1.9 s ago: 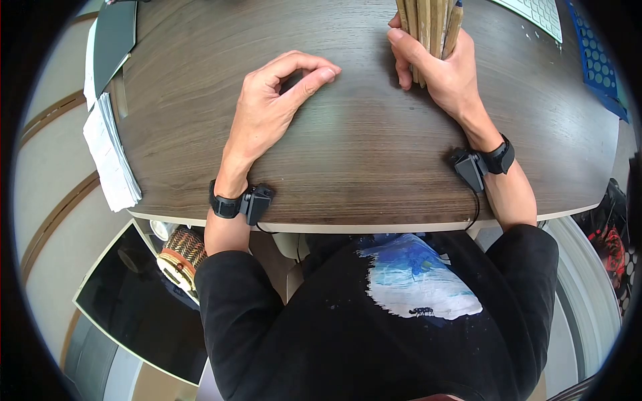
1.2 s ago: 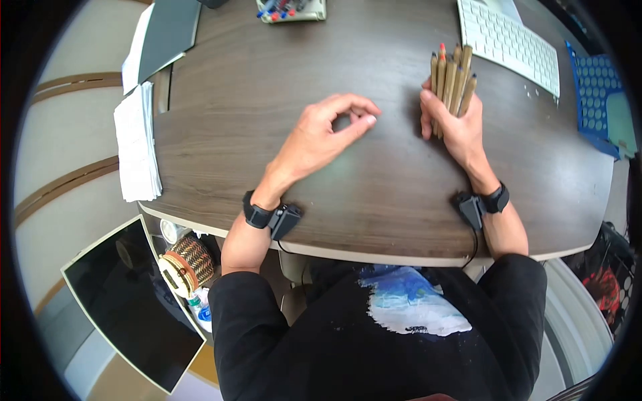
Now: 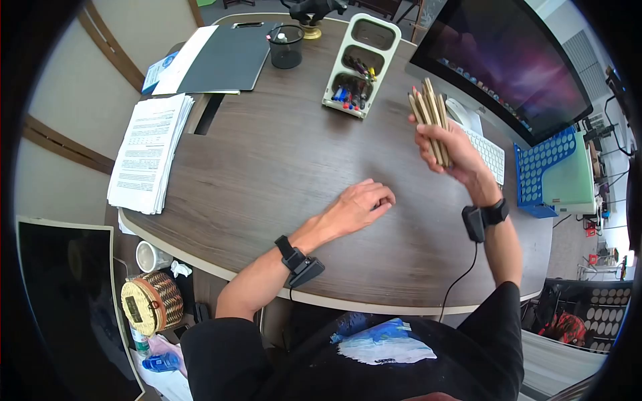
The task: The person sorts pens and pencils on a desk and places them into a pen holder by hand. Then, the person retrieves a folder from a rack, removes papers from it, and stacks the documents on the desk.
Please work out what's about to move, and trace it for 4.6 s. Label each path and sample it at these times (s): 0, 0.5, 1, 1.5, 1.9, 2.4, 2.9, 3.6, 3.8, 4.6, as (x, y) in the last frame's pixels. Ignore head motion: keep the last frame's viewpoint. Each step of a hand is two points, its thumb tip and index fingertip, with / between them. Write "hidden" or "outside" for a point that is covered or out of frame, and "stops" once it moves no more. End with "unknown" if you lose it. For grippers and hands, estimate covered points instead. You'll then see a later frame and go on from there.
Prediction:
bunch of wooden pencils: (431, 120) (388, 36) (375, 38) (368, 36) (365, 35) (365, 37) (375, 37) stops
right hand: (421, 126)/(410, 122) (401, 48)/(408, 45) (393, 50)/(393, 37) (364, 37)/(383, 21) (367, 31)/(377, 43) (368, 23)/(366, 28) (441, 255)/(421, 225) (445, 181)/(455, 186) (446, 172)/(458, 186) (444, 182)/(452, 195)

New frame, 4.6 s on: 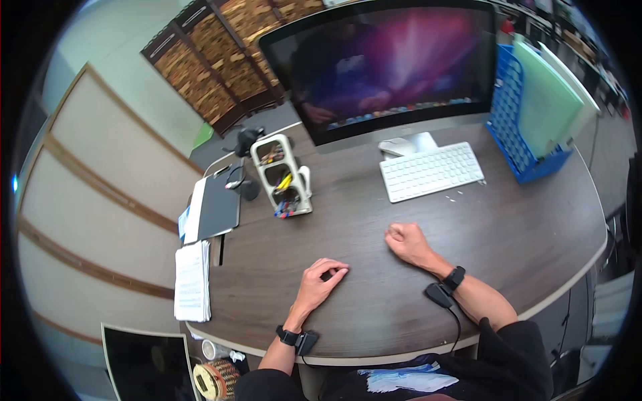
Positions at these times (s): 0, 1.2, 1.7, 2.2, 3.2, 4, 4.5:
light green box folder: (547, 100) (547, 100) (547, 100) (547, 100) (543, 99) (515, 212) (424, 308)
right hand: (388, 232)/(402, 239) (396, 232)/(399, 231) (393, 230)/(403, 234) (397, 216)/(410, 225) (546, 110)/(553, 112) (570, 218)/(555, 205) (474, 270)/(458, 262)

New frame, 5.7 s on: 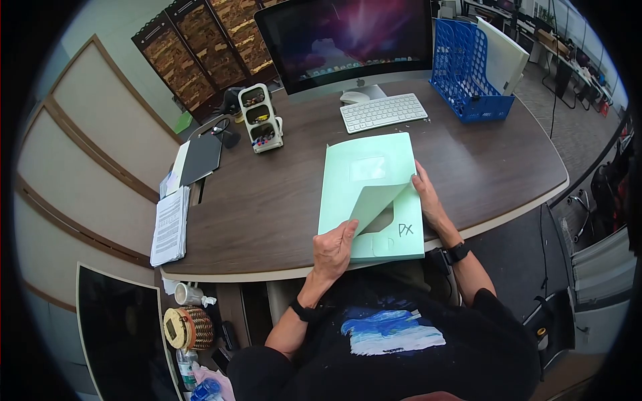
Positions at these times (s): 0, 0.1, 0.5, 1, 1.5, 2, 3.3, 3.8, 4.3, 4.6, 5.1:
light green box folder: (371, 195) (371, 197) (348, 200) (337, 203) (341, 202) (340, 203) (536, 161) (535, 177) (522, 165) (512, 166) (514, 165)
paper stack with car picture cover: hidden hidden (365, 196) (365, 196) (365, 196) (364, 199) (289, 213) (294, 213) (297, 208) (294, 199) (301, 191)
left hand: (355, 223)/(354, 224) (350, 221)/(350, 226) (269, 225)/(262, 214) (269, 218)/(264, 203) (338, 204)/(317, 188) (347, 198)/(335, 194) (260, 218)/(254, 210) (266, 219)/(259, 212) (274, 212)/(266, 206) (280, 205)/(272, 197) (284, 197)/(275, 187)
right hand: (413, 175)/(412, 162) (411, 178)/(413, 162) (409, 185)/(415, 159) (405, 183)/(415, 161) (405, 187)/(416, 158) (406, 186)/(416, 157) (553, 199)/(541, 183) (556, 203)/(550, 192) (555, 186)/(553, 184) (533, 163)/(535, 154) (344, 169)/(338, 170)

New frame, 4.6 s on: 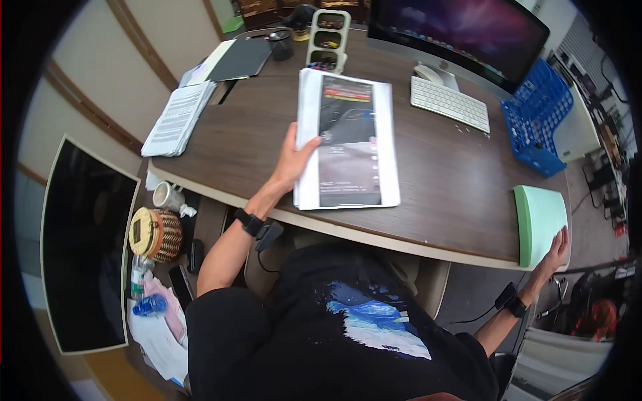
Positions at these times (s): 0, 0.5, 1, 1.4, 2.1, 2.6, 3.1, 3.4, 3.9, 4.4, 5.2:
paper stack with car picture cover: (347, 140) (363, 135) (377, 146) (375, 146) (373, 146) (373, 145) (381, 148) (380, 148) (412, 188) hidden hidden
stack of printed text documents: (178, 119) (178, 119) (178, 119) (178, 118) (175, 119) (175, 118) (213, 122) (272, 111) (364, 138) (367, 146) (366, 149)
left hand: (321, 139)/(314, 127) (335, 133)/(327, 118) (197, 140)/(181, 120) (185, 149)/(184, 131) (178, 147)/(183, 133) (175, 146)/(178, 125) (205, 146)/(206, 129) (274, 111)/(279, 96) (388, 177)/(413, 171) (395, 186)/(407, 158) (334, 80)/(326, 72)
right hand: (560, 233)/(564, 227) (410, 136)/(398, 135) (408, 140)/(404, 133) (405, 140)/(402, 133) (404, 140)/(401, 134) (405, 140)/(402, 133) (413, 139)/(406, 133) (412, 138)/(403, 131) (415, 136)/(401, 132) (404, 140)/(397, 133) (400, 146)/(396, 136)

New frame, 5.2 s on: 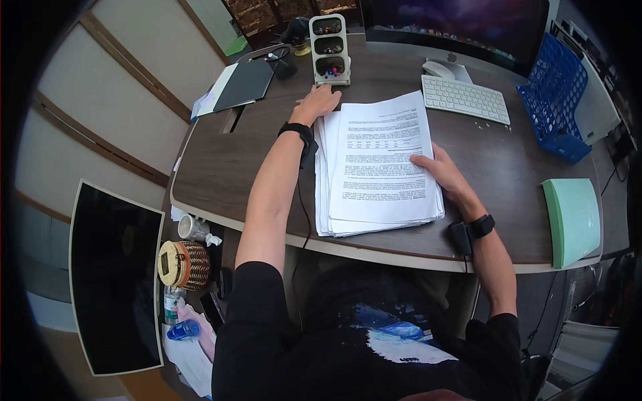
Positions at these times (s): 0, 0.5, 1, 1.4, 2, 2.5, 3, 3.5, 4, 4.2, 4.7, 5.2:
stack of printed text documents: (379, 163) (379, 159) (377, 159) (388, 100) (383, 131) (382, 131) (374, 125) (379, 156) (389, 167) (391, 168) (387, 168) (381, 166)
left hand: (337, 94)/(329, 86) (324, 116)/(303, 105) (349, 139)/(333, 125) (355, 115)/(311, 82) (350, 138)/(338, 115) (334, 133)/(298, 97) (294, 89)/(280, 56) (341, 111)/(311, 80) (346, 161)/(331, 142) (349, 154)/(336, 140) (352, 155)/(344, 147) (335, 146)/(336, 145)
right hand: (412, 159)/(408, 146) (411, 160)/(410, 140) (407, 157)/(407, 137) (426, 135)/(428, 114) (411, 157)/(415, 134) (411, 164)/(414, 138) (406, 162)/(411, 133) (410, 148)/(404, 145) (412, 158)/(408, 158) (413, 158)/(410, 155) (413, 158)/(410, 157) (425, 141)/(411, 149)

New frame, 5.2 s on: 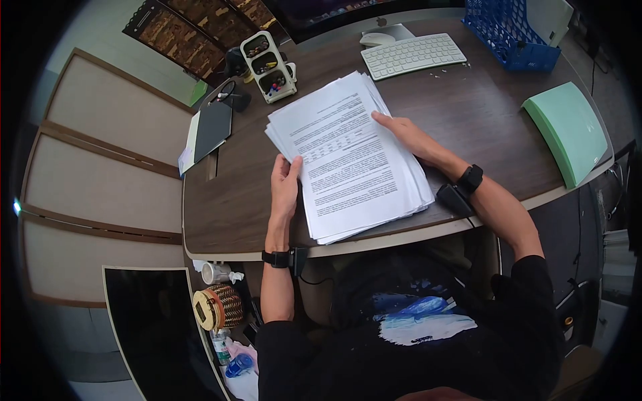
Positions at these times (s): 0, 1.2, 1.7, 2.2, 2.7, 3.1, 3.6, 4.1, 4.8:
stack of printed text documents: (346, 157) (274, 183) (348, 168) (337, 158) (317, 143) (317, 148) (347, 161) (323, 132) (352, 114)
left hand: (298, 157)/(300, 155) (240, 189)/(240, 184) (292, 160)/(299, 159) (307, 165)/(282, 149) (282, 162)/(263, 151) (297, 169)/(273, 168) (256, 192)/(279, 179) (298, 182)/(288, 169) (302, 156)/(292, 135)
right hand: (374, 116)/(370, 128) (395, 97)/(384, 100) (368, 141)/(365, 134) (367, 123)/(370, 112) (419, 80)/(361, 108) (364, 141)/(356, 123) (389, 126)/(379, 117) (418, 85)/(363, 97) (389, 101)/(383, 90)

